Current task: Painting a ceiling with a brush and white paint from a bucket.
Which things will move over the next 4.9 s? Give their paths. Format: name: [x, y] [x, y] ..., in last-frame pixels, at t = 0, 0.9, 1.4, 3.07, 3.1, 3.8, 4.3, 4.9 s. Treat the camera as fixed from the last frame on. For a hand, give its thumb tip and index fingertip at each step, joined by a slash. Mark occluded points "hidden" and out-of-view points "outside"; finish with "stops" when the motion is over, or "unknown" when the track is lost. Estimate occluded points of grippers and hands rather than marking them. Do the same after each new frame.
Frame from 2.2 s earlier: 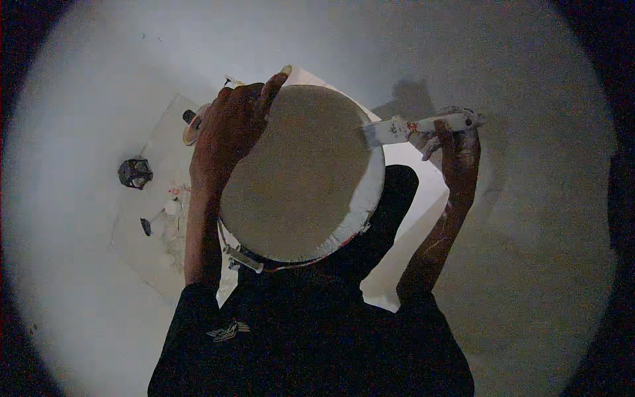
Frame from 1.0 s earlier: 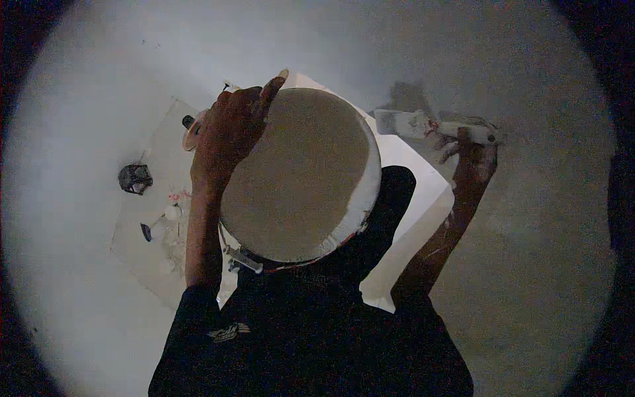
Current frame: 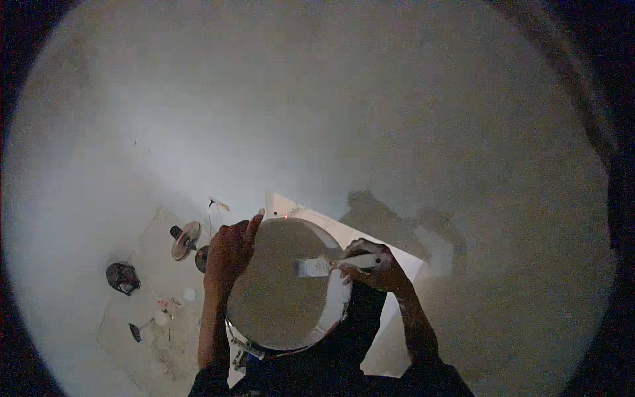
white paint brush: [340, 265] [341, 76] [308, 108] [285, 117] [289, 98] [306, 1] [286, 77] [313, 86]
left hand: [245, 239]/[258, 210] [248, 237]/[255, 211] [246, 236]/[250, 212] [239, 238]/[247, 215] stops
right hand: [347, 273]/[344, 256] [350, 88]/[344, 82] [312, 111]/[308, 102] [296, 114]/[288, 106] [296, 103]/[288, 94] [303, 14]/[295, 1] [290, 82]/[281, 70] [313, 91]/[309, 78]

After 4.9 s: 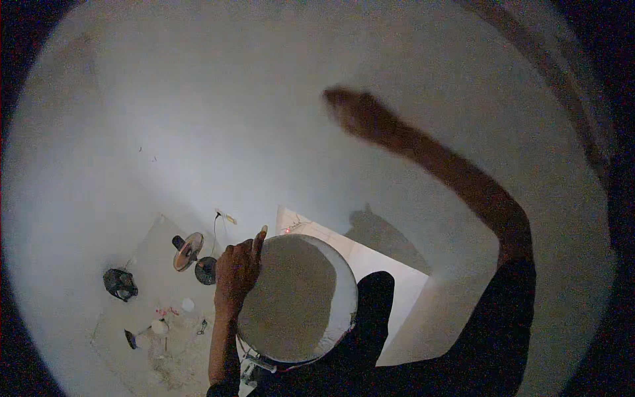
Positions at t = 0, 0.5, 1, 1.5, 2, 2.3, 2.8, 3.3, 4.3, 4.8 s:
white paint brush: [333, 103] [317, 156] [334, 75] [361, 12] [356, 37] [342, 61] [357, 6] [359, 50] [324, 139] [344, 268]
left hand: [252, 253]/[259, 230] [249, 253]/[258, 230] [249, 255]/[256, 232] [250, 254]/[257, 229] [251, 253]/[258, 230] [247, 254]/[255, 232] [249, 254]/[256, 231] [248, 255]/[256, 232] [244, 256]/[251, 233] [241, 259]/[250, 231]
right hand: [333, 108]/[329, 95] [326, 148]/[318, 143] [331, 101]/[318, 94] [357, 35]/[355, 30] [358, 56]/[347, 35] [336, 88]/[327, 74] [361, 37]/[353, 25] [355, 60]/[349, 42] [319, 139]/[310, 132] [352, 264]/[359, 260]

